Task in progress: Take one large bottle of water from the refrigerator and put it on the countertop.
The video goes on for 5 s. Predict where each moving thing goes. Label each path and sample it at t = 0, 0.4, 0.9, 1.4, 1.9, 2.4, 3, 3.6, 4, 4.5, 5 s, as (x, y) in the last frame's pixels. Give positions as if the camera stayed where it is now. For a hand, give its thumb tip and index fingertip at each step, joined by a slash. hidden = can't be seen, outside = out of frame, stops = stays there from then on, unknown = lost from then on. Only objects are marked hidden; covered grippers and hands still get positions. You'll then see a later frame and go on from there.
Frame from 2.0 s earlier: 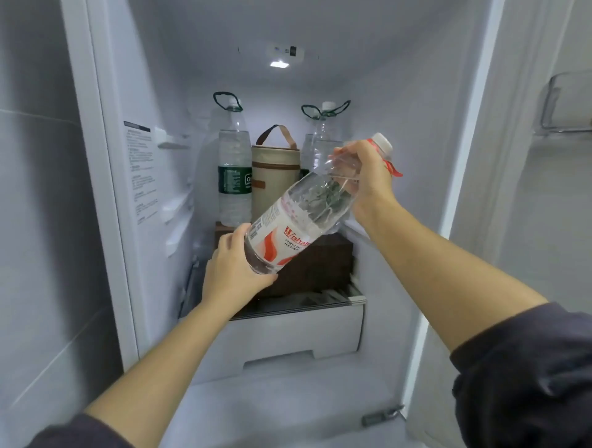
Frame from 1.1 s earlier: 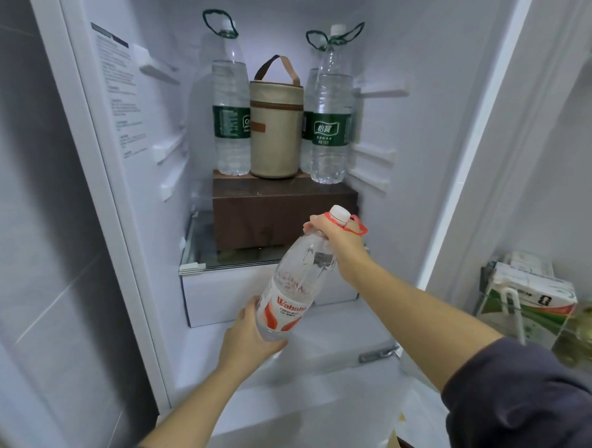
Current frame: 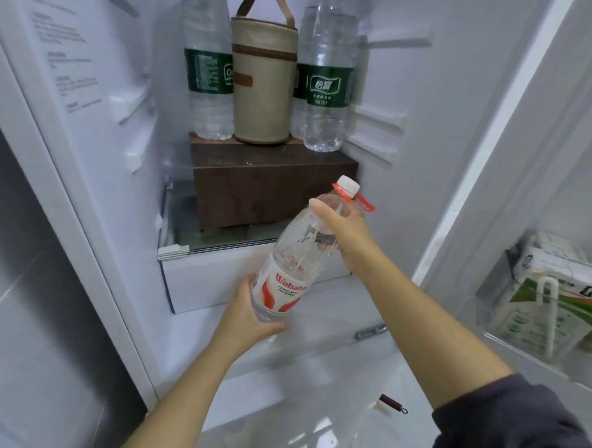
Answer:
large water bottle with red label: (299, 256) (323, 282) (479, 418) outside outside hidden hidden hidden hidden hidden hidden
left hand: (292, 326)/(266, 277) (300, 343)/(278, 293) outside/(351, 375) outside outside outside unknown
right hand: (306, 199)/(315, 198) (339, 234)/(343, 228) (530, 372)/(521, 341) outside outside unknown

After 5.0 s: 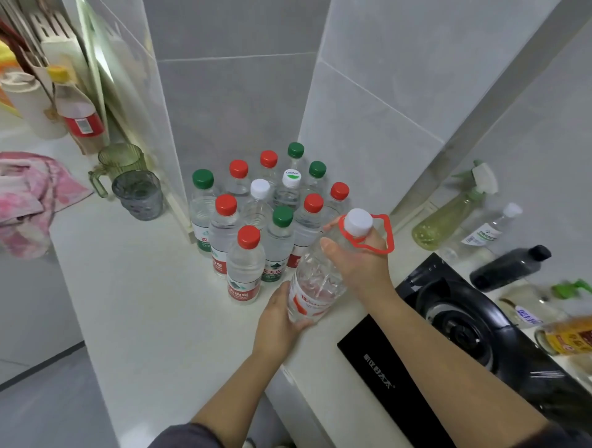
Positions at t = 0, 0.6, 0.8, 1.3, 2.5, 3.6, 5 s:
large water bottle with red label: (324, 272) (348, 242) (353, 238) (353, 239) (362, 251) (350, 235) hidden
left hand: (322, 318)/(298, 279) (337, 290)/(316, 258) (338, 286)/(315, 263) (336, 287)/(315, 268) (304, 365)/(285, 321) (330, 280)/(315, 280) unknown
right hand: (320, 240)/(330, 232) (352, 206)/(359, 198) (357, 202)/(366, 192) (356, 203)/(366, 192) (351, 315)/(370, 275) (346, 268)/(348, 256) unknown

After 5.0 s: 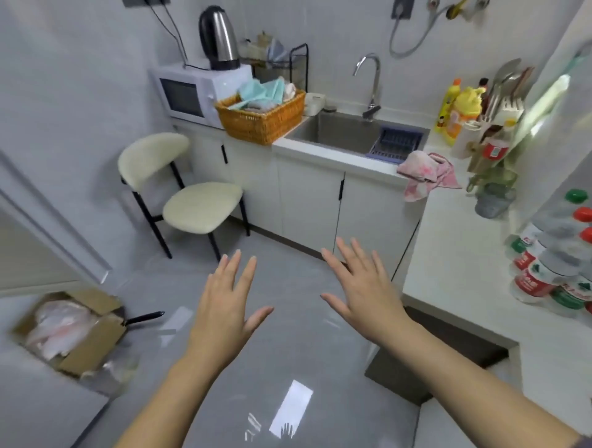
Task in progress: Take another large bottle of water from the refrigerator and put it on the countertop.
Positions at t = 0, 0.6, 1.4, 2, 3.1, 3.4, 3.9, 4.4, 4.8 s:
left hand: (271, 306)/(251, 259) outside outside outside outside outside outside outside outside
right hand: (321, 291)/(324, 246) (3, 394)/(1, 329) outside outside outside outside outside outside unknown

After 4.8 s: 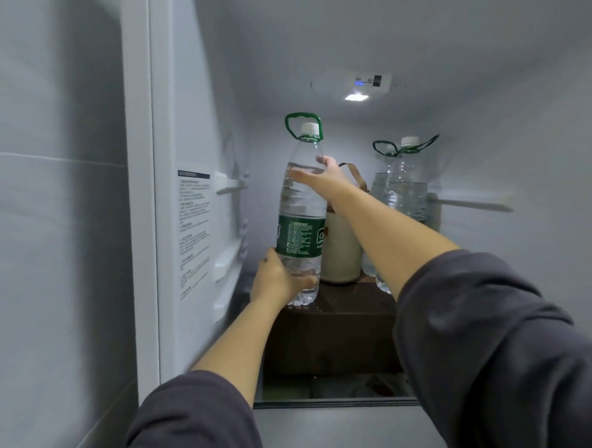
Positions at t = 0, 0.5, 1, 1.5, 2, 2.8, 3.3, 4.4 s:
large water bottle with green label: (302, 217) (337, 220) (367, 234) (397, 239) (401, 242) (443, 375) hidden hidden
left hand: (318, 279)/(282, 255) (327, 281)/(296, 249) (333, 295)/(310, 245) (355, 304)/(335, 248) (358, 308)/(333, 252) (359, 428)/(326, 346) outside unknown
right hand: (287, 172)/(316, 161) (336, 178)/(358, 168) (401, 172)/(404, 181) (446, 163)/(441, 165) (447, 175)/(448, 179) (554, 314)/(561, 323) unknown

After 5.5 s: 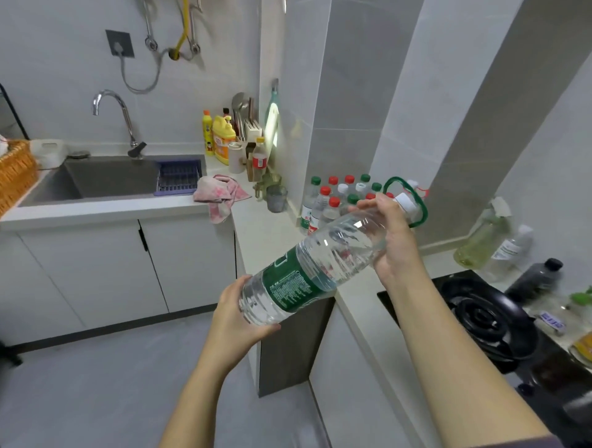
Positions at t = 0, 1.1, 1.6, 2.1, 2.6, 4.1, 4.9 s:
large water bottle with green label: (322, 262) (356, 225) (357, 227) (371, 224) (369, 221) (369, 227) (372, 222)
left hand: (280, 329)/(257, 277) (352, 270)/(341, 246) (351, 273)/(343, 253) (360, 268)/(349, 256) (359, 265)/(345, 253) (362, 264)/(344, 249) (331, 289)/(311, 257)
right hand: (370, 196)/(361, 205) (360, 195)/(364, 191) (356, 196)/(362, 192) (370, 190)/(377, 186) (369, 189)/(376, 187) (390, 239)/(390, 239) (364, 287)/(374, 256)

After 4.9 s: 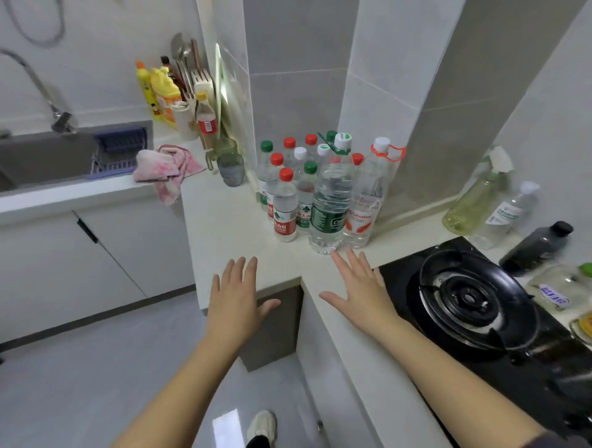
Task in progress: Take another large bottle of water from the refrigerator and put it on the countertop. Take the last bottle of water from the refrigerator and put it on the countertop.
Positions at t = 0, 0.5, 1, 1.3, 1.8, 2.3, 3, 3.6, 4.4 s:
left hand: (278, 294)/(252, 254) (146, 419)/(76, 378) outside unknown
right hand: (319, 288)/(334, 245) (191, 371)/(187, 308) outside unknown

